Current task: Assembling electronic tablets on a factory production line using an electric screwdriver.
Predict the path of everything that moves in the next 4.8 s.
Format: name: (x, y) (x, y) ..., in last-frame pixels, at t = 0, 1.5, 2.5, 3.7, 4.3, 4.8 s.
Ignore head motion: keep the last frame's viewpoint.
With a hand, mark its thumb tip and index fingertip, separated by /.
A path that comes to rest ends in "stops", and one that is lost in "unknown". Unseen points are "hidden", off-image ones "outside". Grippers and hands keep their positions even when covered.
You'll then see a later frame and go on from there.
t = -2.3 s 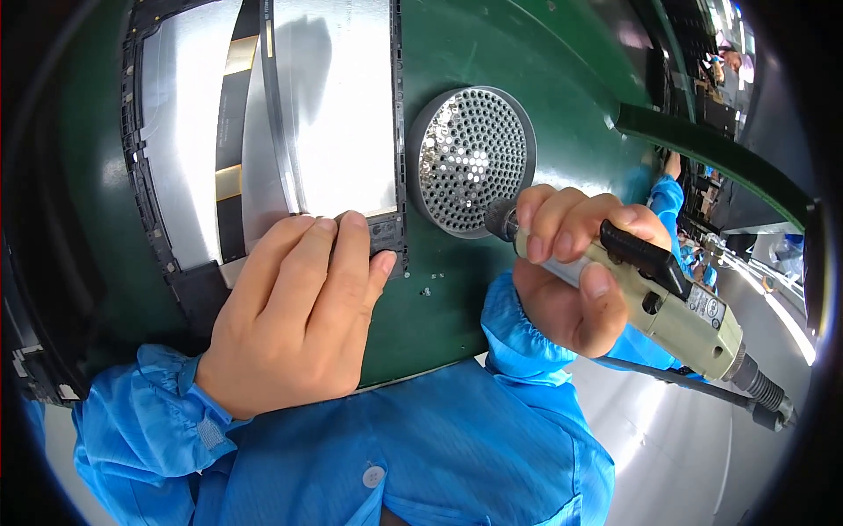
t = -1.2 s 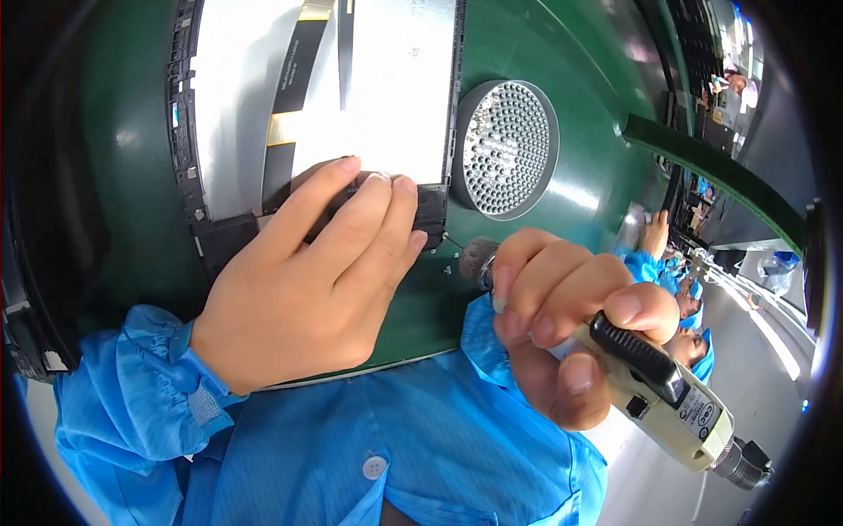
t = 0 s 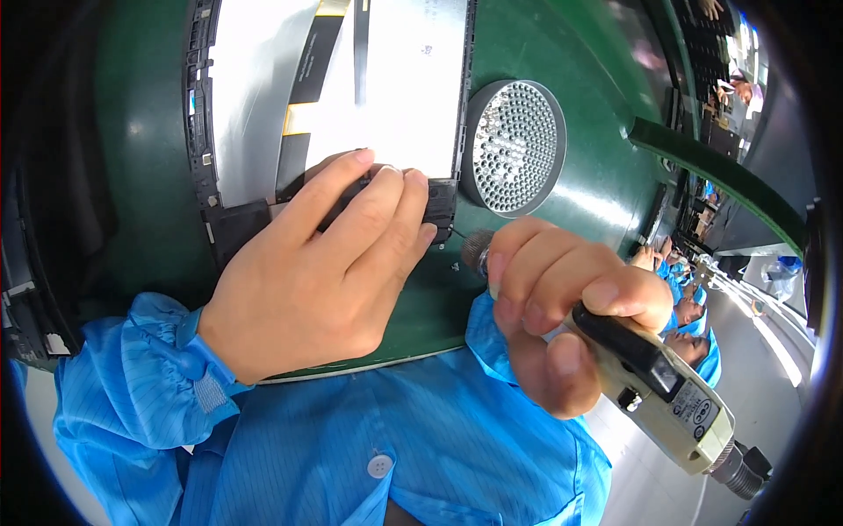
beige electric screwdriver: (632, 373) (664, 289) (615, 398) (607, 416) (674, 293) (654, 280)
left hand: (384, 255)/(406, 228) (376, 244)/(408, 225) (391, 258)/(380, 248) (391, 274)/(394, 251) (383, 253)/(383, 239) (344, 240)/(356, 225)
right hand: (558, 371)/(615, 295) (619, 259)/(659, 201) (542, 400)/(622, 318) (524, 401)/(597, 332) (654, 277)/(682, 238) (634, 267)/(663, 226)

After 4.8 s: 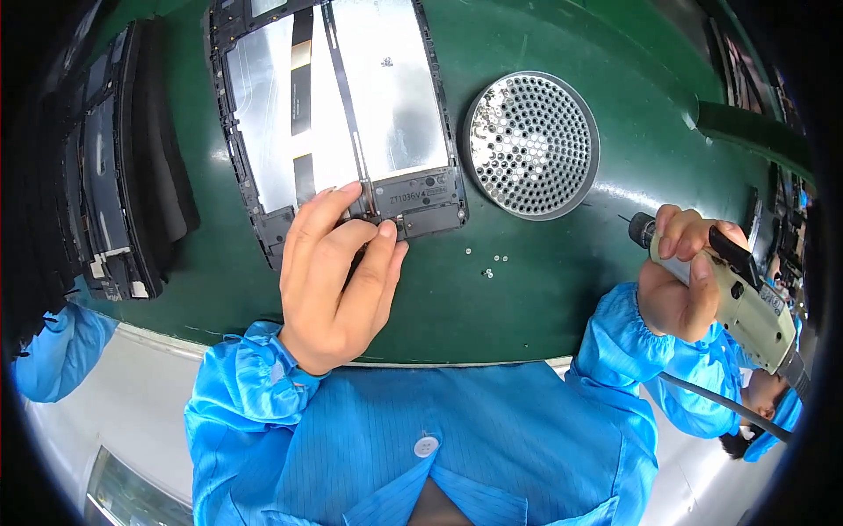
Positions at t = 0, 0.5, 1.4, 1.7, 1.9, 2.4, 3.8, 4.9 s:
beige electric screwdriver: (724, 292) (730, 304) (727, 276) (721, 268) (723, 264) (728, 268) (753, 288) (673, 270)
open tablet with black frame and silver panel: (336, 105) (324, 82) hidden hidden hidden hidden hidden hidden
open tablet with black frame and silver panel: (103, 164) (103, 164) (103, 164) (115, 161) (114, 164) (243, 113) (322, 107) (340, 124)
left hand: (385, 248)/(385, 232) (361, 257)/(375, 231) (191, 307)/(170, 257) (114, 289)/(87, 244) (99, 288)/(80, 248) (185, 272)/(171, 248) (385, 253)/(388, 232) (399, 255)/(421, 232)
right hand: (701, 275)/(731, 218) (687, 263)/(722, 226) (693, 245)/(717, 208) (682, 235)/(705, 195) (684, 233)/(706, 193) (682, 232)/(707, 192) (727, 249)/(765, 174) (604, 271)/(647, 169)

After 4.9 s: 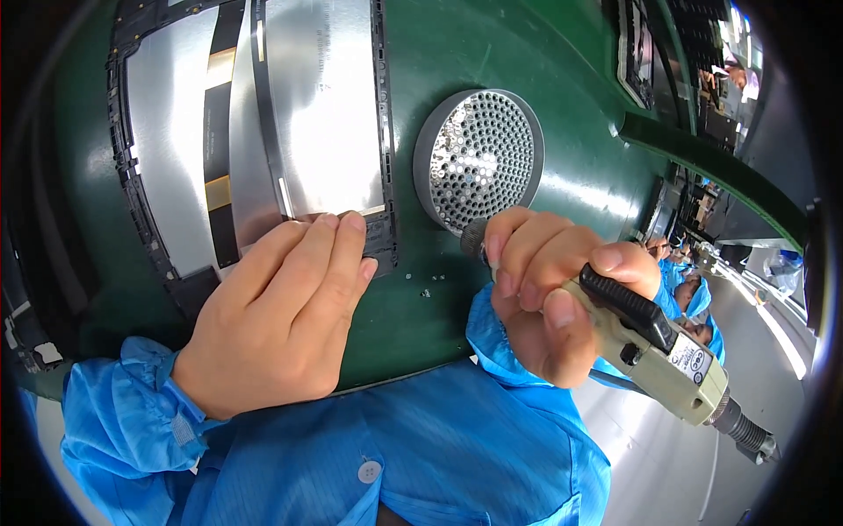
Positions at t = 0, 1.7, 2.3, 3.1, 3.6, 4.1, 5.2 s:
beige electric screwdriver: (630, 335) (567, 426) (558, 439) (651, 330) (652, 318) (538, 501) (493, 491)
left hand: (329, 285)/(352, 260) (340, 285)/(350, 258) (336, 287)/(343, 260) (327, 279)/(355, 254) (326, 283)/(351, 260) (339, 290)/(343, 260) (343, 295)/(347, 231)
right hand: (565, 322)/(624, 254) (487, 392)/(560, 346) (468, 394)/(531, 358) (592, 281)/(657, 222) (586, 266)/(652, 211) (461, 463)/(582, 437) (423, 438)/(503, 395)

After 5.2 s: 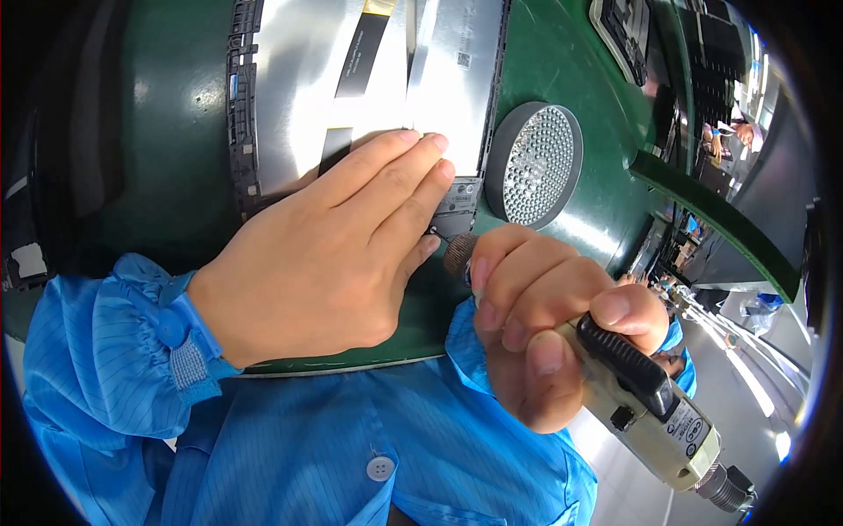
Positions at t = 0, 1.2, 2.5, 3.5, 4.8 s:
beige electric screwdriver: (626, 388) (671, 309) (645, 305) (656, 277) (667, 258)
open tablet with black frame and silver panel: (366, 79) (366, 79) outside hidden hidden
open tablet with black frame and silver panel: (620, 34) (620, 34) (620, 34) (664, 35) (398, 106)
left hand: (403, 259)/(431, 195) (393, 249)/(427, 220) outside (529, 8)/outside (369, 290)/(389, 282)
right hand: (547, 365)/(636, 300) (648, 282)/(684, 254) (619, 265)/(650, 255) (639, 265)/(655, 222) (657, 244)/(667, 200)

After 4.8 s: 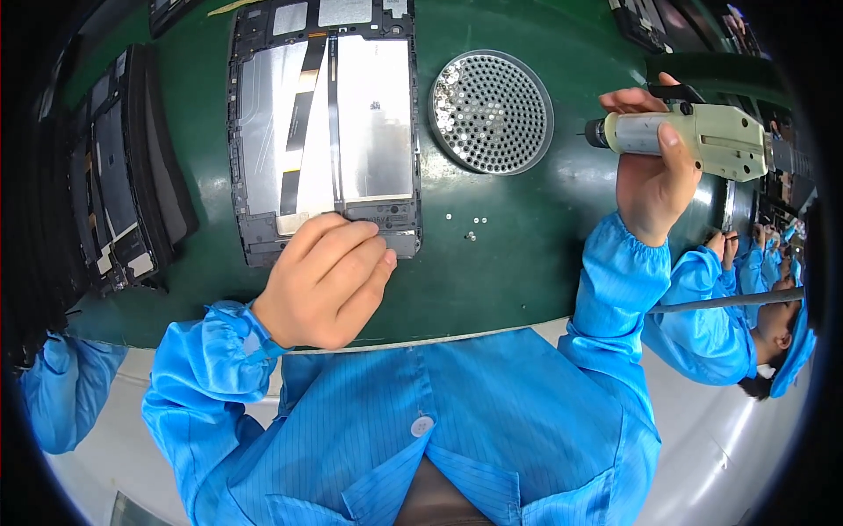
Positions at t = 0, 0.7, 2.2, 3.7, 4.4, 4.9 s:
beige electric screwdriver: (695, 139) (703, 166) (495, 258) (472, 228) (636, 176) (623, 133)
open tablet with black frame and silver panel: (325, 129) (324, 109) (312, 120) stops
left hand: (376, 271)/(383, 258) (373, 238)/(392, 207) (383, 244)/(399, 210) (395, 241)/(409, 213) (382, 235)/(405, 208) (386, 229)/(411, 203)
right hand: (667, 125)/(658, 73) (648, 142)/(654, 62) (453, 288)/(493, 181) (449, 262)/(462, 153) (596, 176)/(621, 74) (556, 126)/(588, 51)

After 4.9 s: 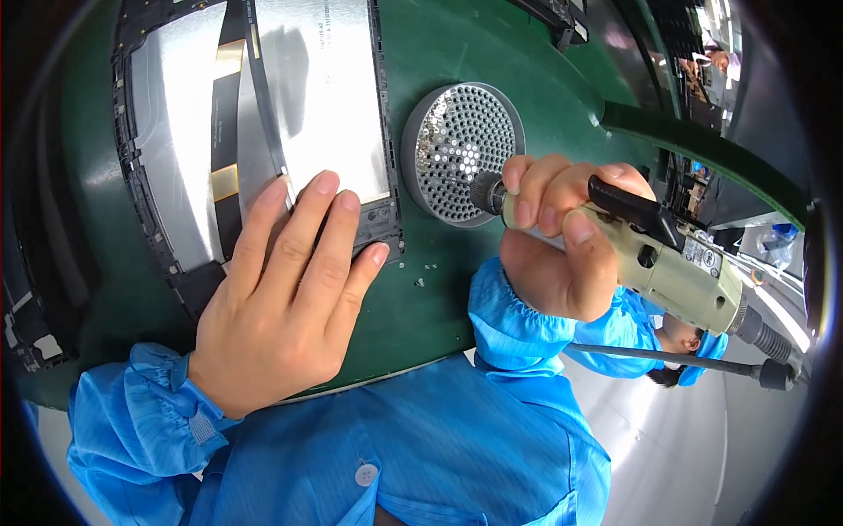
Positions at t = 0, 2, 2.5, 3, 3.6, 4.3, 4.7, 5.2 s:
beige electric screwdriver: (639, 260) (494, 494) (576, 459) (666, 292) (649, 276) stops
open tablet with black frame and silver panel: (250, 125) (250, 125) (250, 125) (250, 125) (250, 125) (250, 125) (250, 125) (253, 103)
right hand: (578, 230)/(631, 161) (431, 455)/(489, 410) (504, 427)/(588, 380) (635, 268)/(674, 222) (622, 264)/(654, 229) (618, 269)/(648, 230) (619, 265)/(649, 226) (620, 257)/(650, 223)

